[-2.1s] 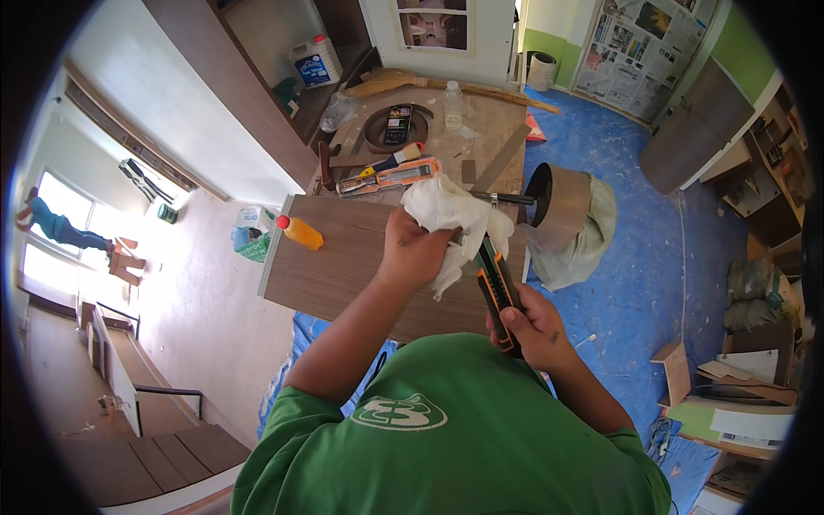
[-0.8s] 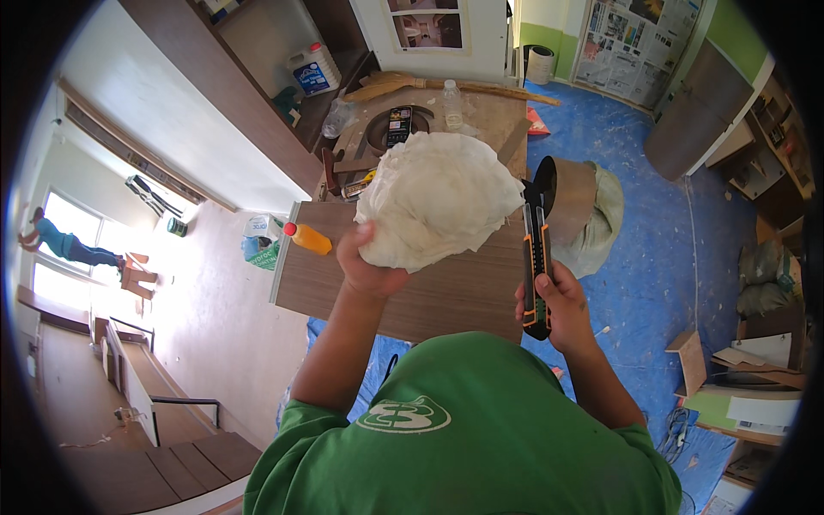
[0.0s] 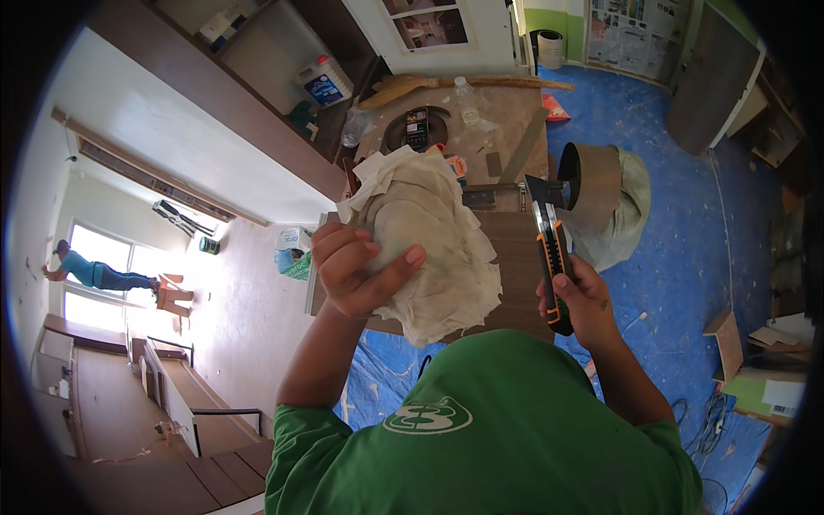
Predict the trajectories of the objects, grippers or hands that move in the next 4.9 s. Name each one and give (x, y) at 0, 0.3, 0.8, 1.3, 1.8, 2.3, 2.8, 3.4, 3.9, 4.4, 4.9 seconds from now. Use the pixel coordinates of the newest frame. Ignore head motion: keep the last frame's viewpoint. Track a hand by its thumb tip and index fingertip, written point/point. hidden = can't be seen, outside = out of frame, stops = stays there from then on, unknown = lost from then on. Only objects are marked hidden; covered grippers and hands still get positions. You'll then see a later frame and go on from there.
white cloth rag: (427, 245) (452, 246) (441, 240) (431, 237) (417, 255) (419, 261) (424, 261) (424, 260) (425, 262) (434, 257) (426, 266)
black and orange utility knife: (554, 260) (522, 274) (512, 273) (521, 280) (496, 258) (491, 267) (506, 260) (542, 256) (535, 263) (532, 264) (542, 248)
left hand: (421, 254)/(422, 258) (445, 244)/(430, 205) (429, 220)/(460, 200) (399, 226)/(424, 207) (485, 255)/(470, 221) (467, 258)/(457, 226) (385, 243)/(426, 223) (376, 248)/(415, 226) (376, 250)/(416, 229) (387, 245)/(424, 225) (380, 253)/(417, 233)
right hand: (557, 273)/(546, 266) (537, 301)/(521, 281) (526, 293)/(511, 277) (536, 297)/(527, 294) (522, 288)/(511, 243) (530, 293)/(506, 250) (536, 280)/(524, 249) (549, 264)/(543, 280) (538, 279)/(534, 277) (531, 291)/(523, 268) (551, 254)/(530, 246)

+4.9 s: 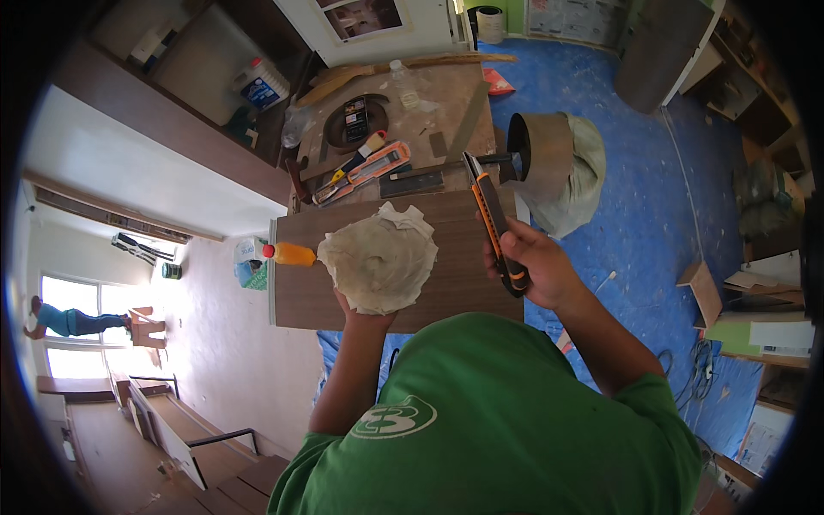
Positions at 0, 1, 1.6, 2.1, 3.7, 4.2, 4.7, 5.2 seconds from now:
white cloth rag: (377, 260) (378, 266) (398, 229) (416, 242) (308, 172) stops
black and orange utility knife: (496, 225) (497, 214) (463, 238) (493, 264) (402, 187) (400, 180) (406, 186) (406, 186)
orange bottle with red cap: (291, 254) (291, 254) (291, 254) (291, 254) (291, 254) (291, 254) (291, 254) (308, 246)
left hand: (330, 253)/(364, 227) (333, 257)/(365, 233) (368, 234)/(395, 209) (412, 235)/(409, 229) (373, 405)/(368, 406) (418, 427)/(421, 431) (370, 379)/(377, 392) (383, 405)/(391, 418)
right hand: (506, 230)/(483, 225) (494, 242)/(504, 196) (487, 260)/(475, 218) (505, 287)/(503, 254) (419, 203)/(418, 190) (413, 186)/(405, 170) (315, 260)/(308, 227) (320, 259)/(320, 237)

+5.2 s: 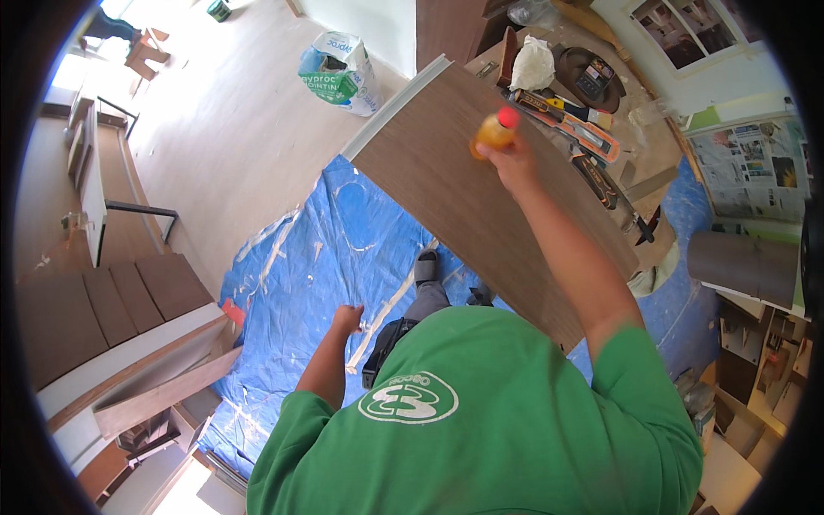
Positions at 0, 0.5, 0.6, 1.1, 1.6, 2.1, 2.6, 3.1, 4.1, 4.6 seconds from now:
orange bottle with red cap: (494, 134) (623, 260) (632, 278) (633, 300) (678, 244) (667, 157) (639, 130) stops
long metal file with black handle: (622, 196) (622, 196) (622, 196) (622, 196) (622, 196) (622, 196) (622, 196) (622, 196) (635, 200) (649, 360)
left hand: (362, 304)/(358, 320) (358, 252)/(346, 226) (362, 216)/(349, 183) (350, 202)/(349, 164) (354, 214)/(358, 178) (355, 380)/(347, 395) (371, 398)/(364, 399) (384, 395)/(367, 378) (419, 314)/(410, 297) (436, 229)/(445, 198)
right hand: (477, 148)/(492, 128) (608, 262)/(620, 252) (619, 279)/(630, 272) (618, 302)/(628, 296) (655, 238)/(664, 230) (641, 144)/(647, 140) (611, 122)/(618, 116) (627, 139)/(633, 133) (635, 209)/(639, 204) (647, 352)/(640, 358)

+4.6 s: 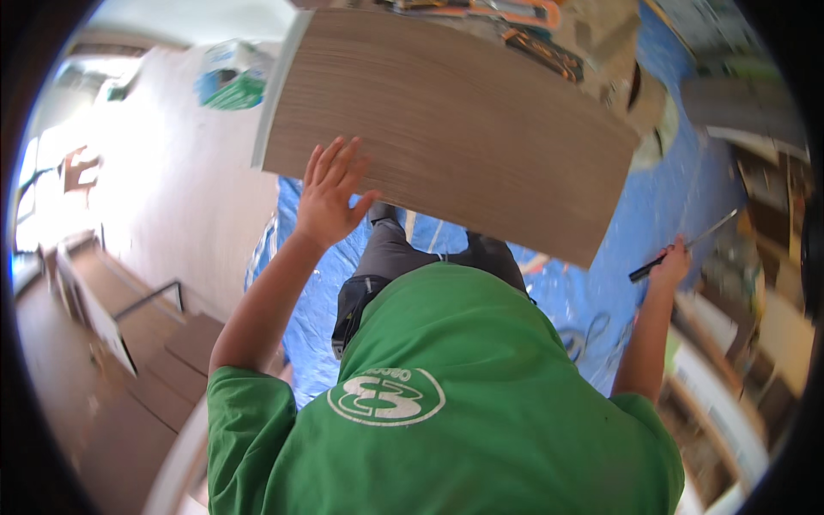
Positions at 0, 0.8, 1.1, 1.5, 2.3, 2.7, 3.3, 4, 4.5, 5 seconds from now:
long metal file with black handle: (682, 247) (451, 398) (410, 398) (397, 359) (470, 252) (489, 260) (537, 276) (556, 277) (465, 262) (458, 248)
left hand: (374, 194)/(367, 157) (446, 211)/(490, 158) (503, 225)/(538, 175) (424, 221)/(457, 224) (472, 121)/(497, 97) (466, 118)/(493, 100) (462, 117)/(486, 98) stops
right hand: (678, 234)/(672, 242) (444, 388)/(438, 395) (403, 389)/(398, 393) (387, 344)/(379, 349) (473, 222)/(461, 225) (490, 232)/(477, 230) (547, 254)/(537, 249) (585, 270)/(572, 266) (452, 256)/(440, 252) (449, 244)/(430, 244)

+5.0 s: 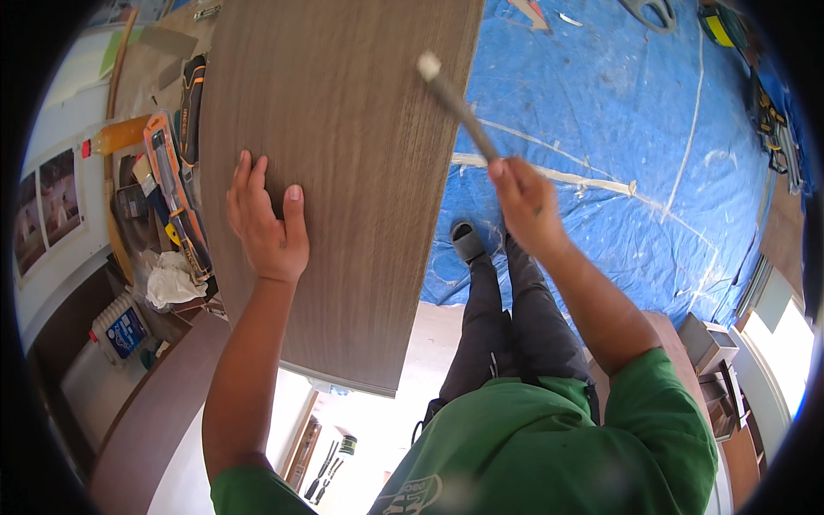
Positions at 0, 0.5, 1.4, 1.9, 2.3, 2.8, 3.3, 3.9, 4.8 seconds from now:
long metal file with black handle: (492, 157) (488, 216) (495, 142) (498, 90) (506, 104) (536, 145) (518, 51) (522, 86) (516, 27)
right hand: (493, 161)/(498, 185) (489, 229)/(494, 233) (477, 145)/(496, 167) (483, 84)/(495, 115) (491, 94)/(504, 122) (526, 153)/(523, 108) (511, 67)/(490, 20) (524, 97)/(495, 49) (519, 41)/outside

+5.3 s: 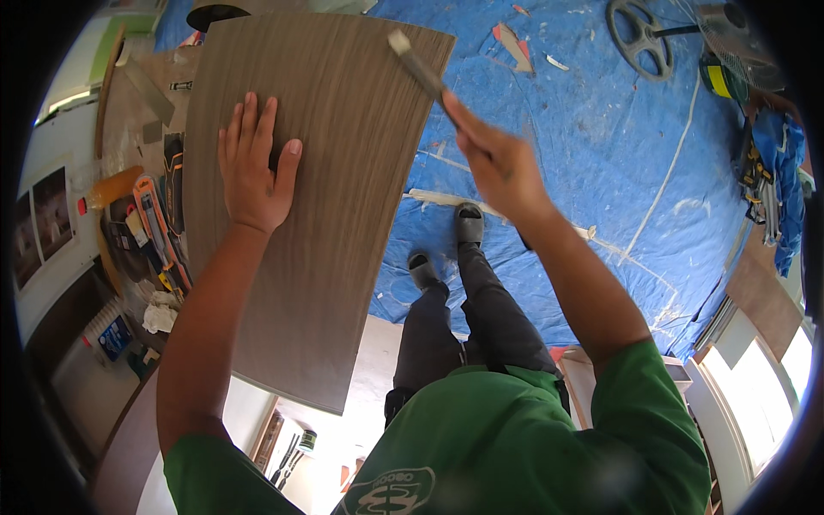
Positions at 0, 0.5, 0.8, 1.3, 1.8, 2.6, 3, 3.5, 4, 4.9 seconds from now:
long metal file with black handle: (467, 129) (480, 111) (476, 77) (475, 76) (481, 81) (491, 68) (490, 58) (479, 46) (491, 46) (519, 114)
right hand: (464, 142)/(451, 99) (477, 122)/(467, 84) (468, 91)/(460, 51) (468, 80)/(455, 44) (477, 89)/(463, 56) (453, 40)/(464, 44) (467, 26)/(475, 41) (443, 32)/(445, 35) (454, 33)/(464, 41) (488, 85)/(498, 95)

